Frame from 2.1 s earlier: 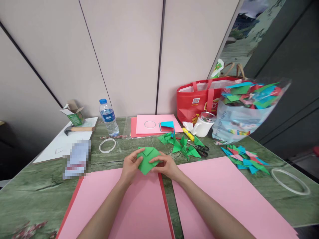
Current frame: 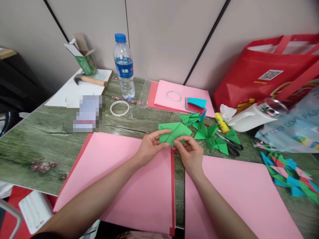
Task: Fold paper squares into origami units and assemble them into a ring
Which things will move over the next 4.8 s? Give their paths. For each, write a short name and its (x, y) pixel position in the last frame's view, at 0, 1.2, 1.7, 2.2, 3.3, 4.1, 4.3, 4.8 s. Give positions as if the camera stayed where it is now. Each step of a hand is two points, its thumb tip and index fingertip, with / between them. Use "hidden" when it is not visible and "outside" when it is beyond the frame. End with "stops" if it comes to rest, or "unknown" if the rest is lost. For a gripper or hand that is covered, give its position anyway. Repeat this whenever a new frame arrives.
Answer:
green origami paper: (174, 133) (173, 131) (173, 131) (172, 131) (172, 131) (171, 135) (172, 136) (164, 133)
left hand: (171, 144)/(172, 131) (171, 143)/(171, 132) (171, 145)/(170, 131) (171, 144)/(169, 131) (170, 144)/(168, 129) (165, 137)/(163, 123) (165, 134)/(163, 121) (161, 133)/(162, 125)
right hand: (175, 141)/(178, 141) (174, 141)/(172, 138) (172, 142)/(172, 137) (171, 142)/(171, 138) (176, 141)/(177, 136) (176, 139)/(175, 136) (176, 138)/(173, 135) (176, 142)/(169, 136)

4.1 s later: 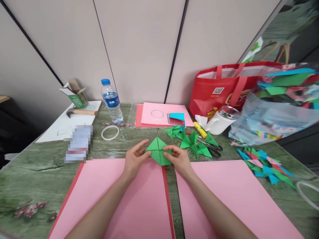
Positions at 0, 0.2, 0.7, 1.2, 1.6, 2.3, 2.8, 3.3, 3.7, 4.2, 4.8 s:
left hand: (152, 153)/(150, 141) (152, 151)/(150, 140) (150, 150)/(150, 143) (153, 154)/(152, 143) (155, 155)/(152, 143) (154, 157)/(151, 142) (156, 157)/(155, 144) (158, 159)/(154, 143) (154, 154)/(154, 144) (158, 158)/(155, 143) (159, 160)/(156, 143)
right hand: (164, 154)/(163, 151) (164, 153)/(161, 150) (164, 156)/(157, 152) (159, 166)/(157, 159) (158, 168)/(159, 158) (159, 168)/(159, 158) (159, 158)/(163, 158) (158, 159)/(162, 155) (159, 158)/(162, 153) (161, 156)/(162, 151) (163, 154)/(165, 151)

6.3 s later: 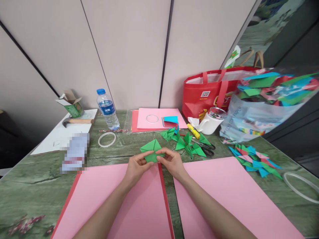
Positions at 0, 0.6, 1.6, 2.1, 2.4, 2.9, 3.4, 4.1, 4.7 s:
green origami paper: (152, 150) (152, 150) (147, 147) (148, 149) (147, 148) (152, 153) (159, 151) (160, 152) (154, 158)
left hand: (156, 162)/(154, 152) (156, 164)/(155, 162) (150, 158)/(149, 154) (151, 159)/(150, 155) (150, 158)/(148, 155) (156, 165)/(153, 162) (155, 159)/(153, 160) (156, 161)/(153, 160) (151, 157)/(146, 143)

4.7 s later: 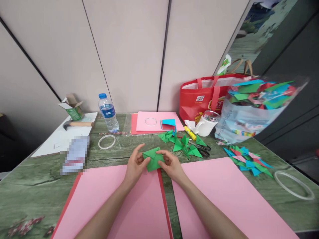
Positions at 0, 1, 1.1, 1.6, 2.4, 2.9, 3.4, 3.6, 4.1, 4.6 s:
green origami paper: (153, 159) (152, 153) (153, 155) (154, 152) (153, 152) (152, 152) (152, 155) stops
left hand: (150, 158)/(145, 145) (151, 161)/(152, 158) (153, 162)/(153, 159) (154, 164)/(154, 161) (154, 162)/(151, 154) (153, 161)/(141, 145) (155, 163)/(153, 158) (152, 162)/(152, 158) (153, 161)/(152, 158) (149, 158)/(146, 152)
right hand: (159, 162)/(157, 154) (157, 165)/(158, 159) (157, 164)/(158, 160) (157, 165)/(157, 158) (156, 161)/(159, 158) (156, 160)/(159, 160) (155, 163)/(159, 161) (154, 164)/(159, 159) (154, 164)/(158, 159) (156, 163)/(155, 161)

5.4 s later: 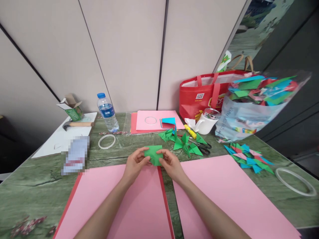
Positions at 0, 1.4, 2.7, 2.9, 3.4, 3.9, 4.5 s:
green origami paper: (154, 155) (154, 157) (153, 165) (155, 161) (155, 158) (151, 163) (156, 163)
left hand: (151, 157)/(150, 149) (151, 158)/(146, 148) (154, 163)/(151, 164) (154, 159)/(152, 163) (153, 158)/(153, 159) (153, 159)/(152, 168) (153, 161)/(149, 170)
right hand: (159, 159)/(157, 153) (156, 163)/(153, 159) (155, 168)/(151, 157) (155, 163)/(155, 158) (157, 160)/(159, 156) (154, 163)/(155, 161) (156, 160)/(155, 160)

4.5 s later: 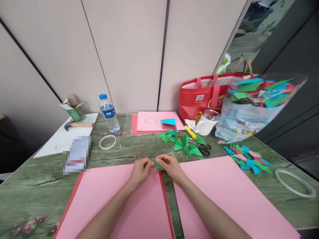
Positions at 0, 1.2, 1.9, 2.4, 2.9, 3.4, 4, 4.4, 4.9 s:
green origami paper: (157, 164) (153, 158) (170, 136) stops
green folded origami unit: (178, 145) (178, 145) (178, 145) (178, 145) (178, 145) (174, 147) (149, 154) (152, 155) (152, 161)
left hand: (154, 161)/(150, 170) (148, 155)/(149, 160) (147, 153)/(146, 162) (144, 152)/(145, 159) (142, 156)/(145, 156) (144, 157)/(146, 156) (150, 157)/(148, 159) (153, 159)/(149, 162) (155, 163)/(151, 160)
right hand: (157, 160)/(156, 161) (154, 162)/(158, 169) (165, 144)/(165, 143) (159, 150)/(159, 151) (157, 153)/(156, 154) (177, 144)/(175, 141) (156, 159)/(154, 157) stops

